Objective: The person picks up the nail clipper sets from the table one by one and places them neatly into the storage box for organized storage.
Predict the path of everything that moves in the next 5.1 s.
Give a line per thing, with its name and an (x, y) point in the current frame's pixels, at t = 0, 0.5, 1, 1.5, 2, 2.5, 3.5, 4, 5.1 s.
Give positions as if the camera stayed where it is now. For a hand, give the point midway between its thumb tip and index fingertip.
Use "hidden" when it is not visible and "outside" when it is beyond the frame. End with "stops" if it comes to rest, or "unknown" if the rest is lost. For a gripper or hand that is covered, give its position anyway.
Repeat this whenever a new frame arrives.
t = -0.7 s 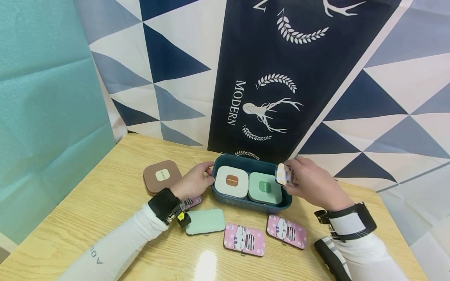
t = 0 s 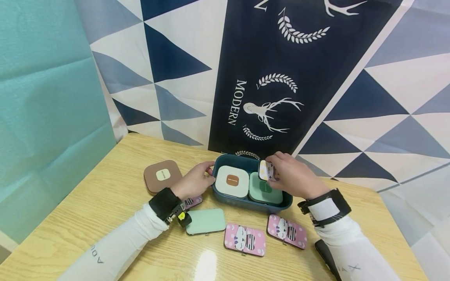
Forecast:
white cartoon lion nail clipper case: (268, 171) (261, 170) (259, 171) (258, 173) (257, 174) (258, 174) (264, 176) stops
right hand: (274, 173) (268, 171) (266, 173) (264, 177) (264, 178) (263, 179) (273, 176) (282, 178) (308, 199)

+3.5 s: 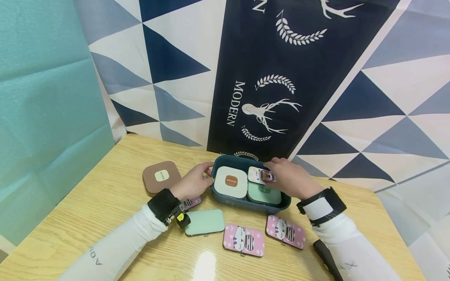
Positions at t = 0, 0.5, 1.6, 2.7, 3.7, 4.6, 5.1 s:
black plaid nail clipper case: (326, 259) (326, 259) (326, 259) (326, 259) (331, 259) (330, 255) (332, 251)
right hand: (272, 177) (280, 179) (306, 199) (324, 229) (325, 245) (326, 246) (328, 239)

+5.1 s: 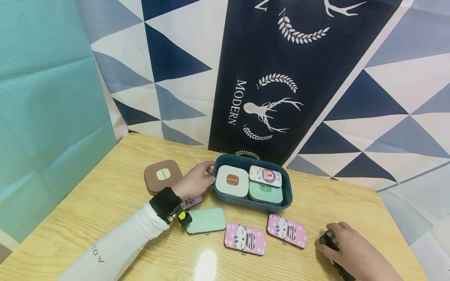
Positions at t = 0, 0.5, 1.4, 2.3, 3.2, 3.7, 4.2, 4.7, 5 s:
black plaid nail clipper case: (334, 250) (334, 235) (324, 208) (302, 189) (280, 180) (273, 182) (266, 186) (260, 189) (259, 190)
right hand: (329, 238) (333, 224) (323, 202) (301, 183) (279, 177) (270, 179) (265, 186) (260, 190) (260, 192)

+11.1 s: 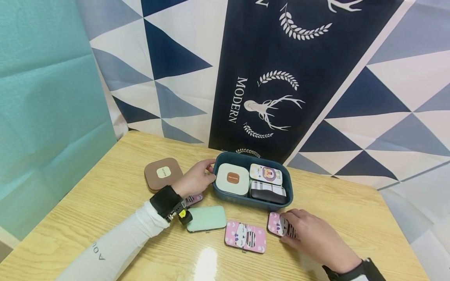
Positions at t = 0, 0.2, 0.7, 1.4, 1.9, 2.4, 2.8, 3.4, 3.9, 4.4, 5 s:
pink cartoon cat nail clipper case: (283, 227) (283, 227) (287, 229) (287, 229) (287, 229) (291, 230) (296, 229) (298, 218) (294, 202) (289, 190) (280, 179)
right hand: (289, 229) (291, 230) (300, 235) (300, 235) (301, 235) (305, 237) (310, 236) (314, 222) (311, 207) (305, 195) (294, 185)

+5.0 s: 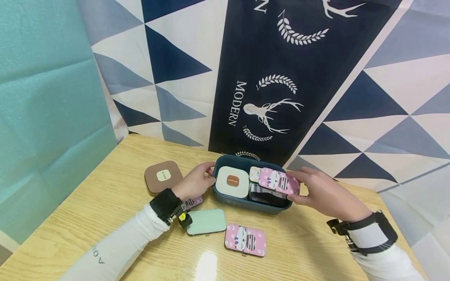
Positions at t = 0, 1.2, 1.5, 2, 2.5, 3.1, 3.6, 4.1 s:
pink cartoon cat nail clipper case: (279, 182) (258, 170) (252, 169) (243, 169) (238, 168) (235, 167) stops
right hand: (294, 188) (272, 174) (266, 174) (258, 173) (253, 172) (248, 171) stops

